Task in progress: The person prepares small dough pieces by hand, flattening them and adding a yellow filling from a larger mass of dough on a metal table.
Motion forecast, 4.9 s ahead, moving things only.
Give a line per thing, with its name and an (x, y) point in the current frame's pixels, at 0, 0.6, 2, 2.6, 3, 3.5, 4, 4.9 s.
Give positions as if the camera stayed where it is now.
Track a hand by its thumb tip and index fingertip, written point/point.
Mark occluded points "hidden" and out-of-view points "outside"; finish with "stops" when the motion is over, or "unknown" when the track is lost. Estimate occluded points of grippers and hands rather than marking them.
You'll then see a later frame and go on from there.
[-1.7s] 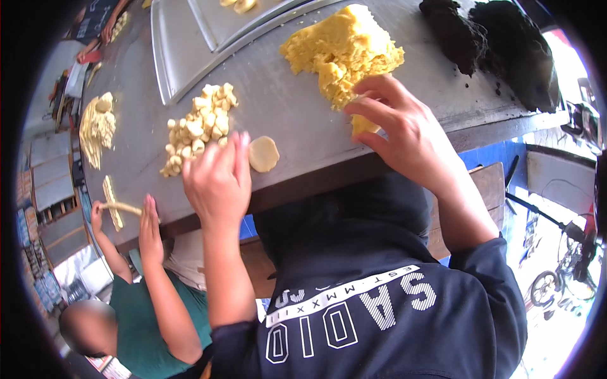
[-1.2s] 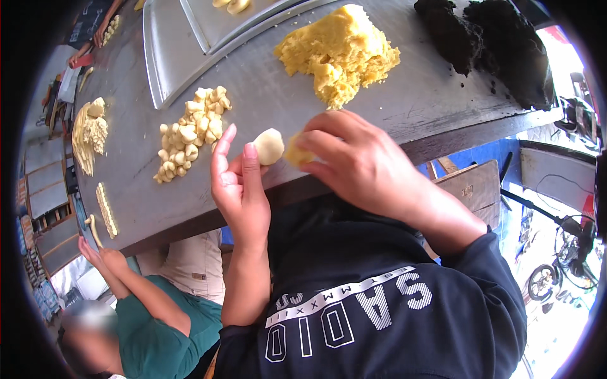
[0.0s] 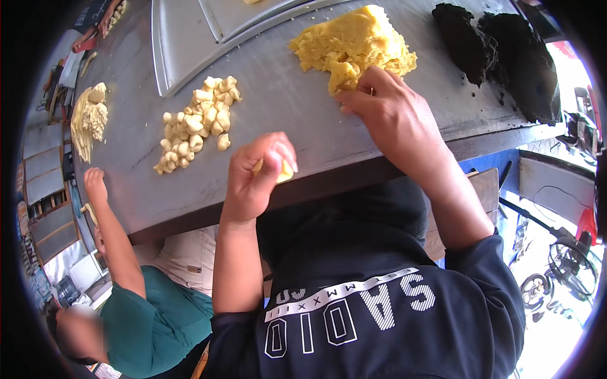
small pale dough piece: (276, 171) (267, 155) (291, 157) (302, 183) (275, 169) (292, 153) (274, 148) (286, 158)
lump of yellow filling: (283, 171) hidden (292, 157) hidden hidden hidden hidden hidden
left hand: (288, 167)/(293, 165) (269, 131)/(286, 150) (331, 172)/(305, 151) (338, 195)/(308, 173) (321, 183)/(286, 174) (319, 151)/(308, 161) (282, 158)/(285, 141) (287, 168)/(274, 120)
right hand: (356, 117)/(347, 105) (364, 119)/(357, 107) (360, 96)/(361, 89) (302, 170)/(302, 143) (346, 101)/(342, 95) (352, 116)/(341, 88) (369, 115)/(354, 98) (362, 129)/(357, 111)

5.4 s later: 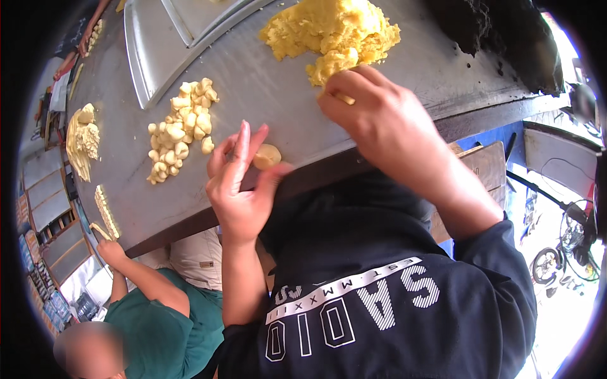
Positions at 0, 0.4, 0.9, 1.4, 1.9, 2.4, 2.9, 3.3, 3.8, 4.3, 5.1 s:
small pale dough piece: (267, 156) (267, 155) (292, 130) (315, 109) (294, 92) outside stops
small pale dough piece: (207, 145) (207, 145) (207, 145) (206, 145) (205, 145) (204, 145) (269, 142) (263, 140) (261, 143) (260, 145) (261, 149)
lump of yellow filling: hidden hidden hidden (356, 94) (357, 101) (359, 85) (358, 95) (360, 103) (354, 94) (367, 99) (267, 156)
left hand: (274, 155)/(253, 121) (265, 164)/(258, 150) (269, 118)/(257, 124) (218, 128)/(185, 110) (293, 100)/(258, 40) (219, 152)/(200, 148) (269, 147)/(265, 129) (273, 162)/(268, 141) (302, 55)/(290, 76) (245, 135)/(235, 126) (288, 142)/(270, 127)
right hand: (352, 117)/(333, 103) (351, 103)/(335, 90) (346, 116)/(339, 100) (342, 116)/(337, 99) (361, 119)/(359, 109) (364, 115)/(350, 91) (363, 108)/(367, 92) (353, 111)/(358, 99) (362, 102)/(362, 90) (370, 113)/(370, 93) (299, 159)/(283, 148)

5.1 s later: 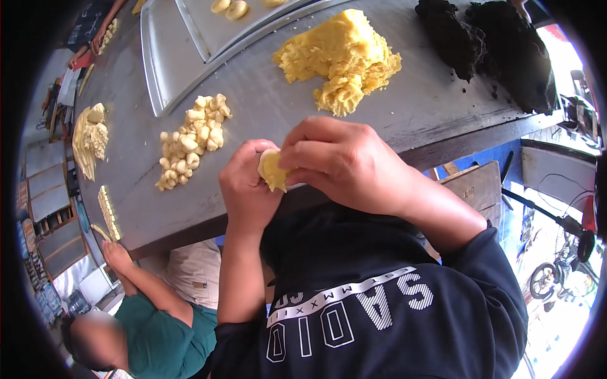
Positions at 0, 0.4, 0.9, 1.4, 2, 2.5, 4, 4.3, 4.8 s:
small pale dough piece: (268, 165) (289, 174) (272, 155) (276, 167) (289, 187) (240, 169) (275, 163) (275, 165) (280, 162)
lump of yellow filling: (275, 171) (286, 177) (273, 155) (278, 168) hidden hidden hidden hidden hidden
left hand: (294, 160)/(278, 145) (330, 193)/(299, 165) (287, 153)/(288, 152) (314, 178)/(288, 158) (330, 187)/(299, 180) (258, 161)/(263, 173) (284, 168)/(266, 135) (273, 161)/(263, 161) (270, 151)/(262, 150)
right hand: (304, 176)/(291, 166) (307, 177)/(291, 152) (348, 123)/(345, 117) (326, 141)/(324, 134) (316, 164)/(305, 133) (350, 132)/(338, 114) (357, 136)/(347, 119) (352, 133)/(348, 118) (360, 137)/(343, 123)

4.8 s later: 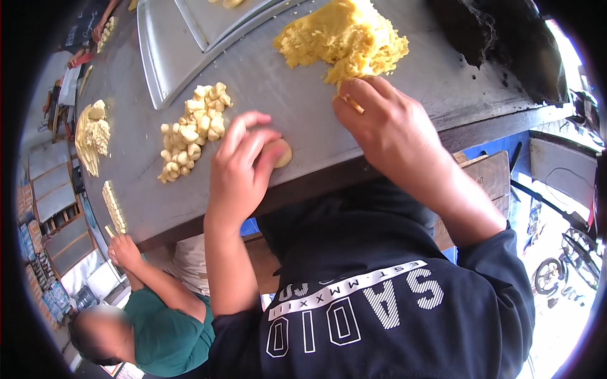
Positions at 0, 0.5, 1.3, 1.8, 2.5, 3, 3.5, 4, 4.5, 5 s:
small pale dough piece: hidden (192, 106) (244, 134) (257, 136) (272, 156) (261, 142) (261, 146) (260, 150) (260, 154) hidden
small pale dough piece: hidden hidden (254, 130) (246, 126) (236, 121) stops
lump of yellow filling: (351, 102) (352, 105) (348, 122) (352, 114) (359, 103) hidden hidden hidden (335, 119) (291, 117)
left hand: (270, 141)/(261, 141) (191, 107)/(181, 108) (242, 138)/(237, 118) (247, 144)/(235, 126) (270, 162)/(260, 144) (270, 153)/(258, 129) (305, 92)/(290, 100) (274, 86)/(280, 93) (249, 152)/(244, 149) (273, 156)/(254, 125)
right hand: (364, 124)/(345, 110) (346, 133)/(345, 118) (349, 140)/(350, 119) (284, 150)/(284, 134) (359, 127)/(360, 109) (350, 123)/(355, 109) (348, 118)/(355, 106) (346, 114)/(353, 110) (356, 130)/(343, 114) (310, 134)/(304, 116)

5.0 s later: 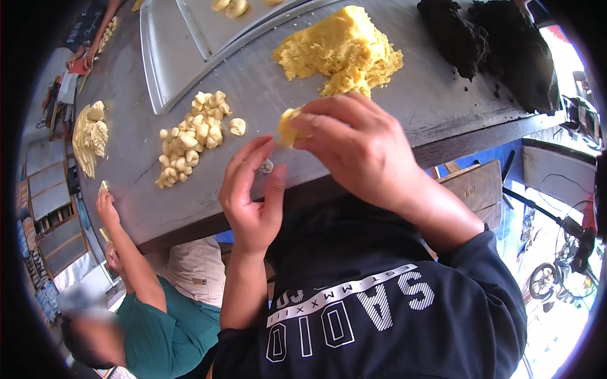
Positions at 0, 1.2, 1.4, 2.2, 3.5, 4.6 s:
small pale dough piece: hidden (314, 112) (314, 111) (233, 162) (279, 179) (253, 158)
lump of yellow filling: (290, 127) (357, 122) (349, 125) (300, 145) (277, 177) (255, 158)
left hand: (271, 163)/(254, 133) (308, 113)/(299, 113) (302, 112)/(295, 113) (210, 161)/(209, 143) (320, 183)/(289, 165) (246, 139)/(262, 141)
right hand: (307, 143)/(303, 127) (369, 130)/(361, 113) (368, 133)/(358, 118) (314, 161)/(299, 155) (300, 180)/(276, 160) (337, 142)/(336, 137)

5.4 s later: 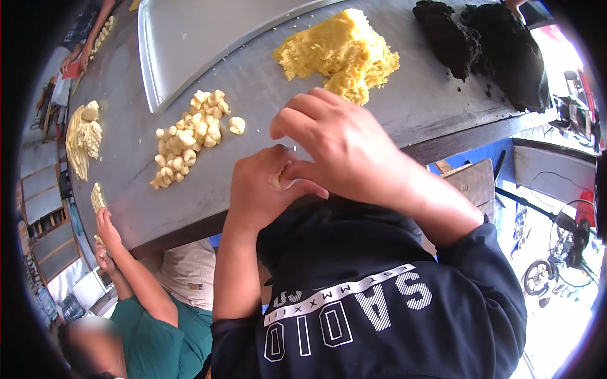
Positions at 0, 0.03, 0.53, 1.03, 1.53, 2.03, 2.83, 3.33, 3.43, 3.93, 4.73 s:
small pale dough piece: (280, 177) (282, 178) (203, 188) (240, 168) (279, 149) (278, 163) (278, 166) (281, 167) (286, 165) hidden hidden
small pale dough piece: (236, 125) (236, 125) (236, 125) (236, 125) (236, 125) (236, 125) (236, 125) (236, 125) (236, 125) (236, 125) (258, 149)
lump of yellow filling: hidden hidden (350, 110) (269, 118) (303, 105) (342, 94) (356, 106) (338, 123) (346, 120) (346, 111) (355, 115)
left hand: (327, 195)/(289, 173) (326, 191)/(287, 172) (225, 182)/(226, 188) (206, 177)/(222, 190) (283, 154)/(279, 132) (282, 166)/(282, 124) (287, 184)/(271, 154) (281, 135)/(272, 137) (281, 129)/(273, 134) (246, 123)/(223, 114) (261, 154)/(254, 142)
right hand: (292, 161)/(297, 133) (296, 153)/(299, 127) (368, 127)/(353, 114) (288, 140)/(278, 132) (290, 82)/(289, 76) (349, 109)/(345, 97) (361, 130)/(350, 115) (358, 136)/(348, 127) (360, 139)/(351, 131) (357, 129)/(346, 110) (350, 134)/(349, 119)

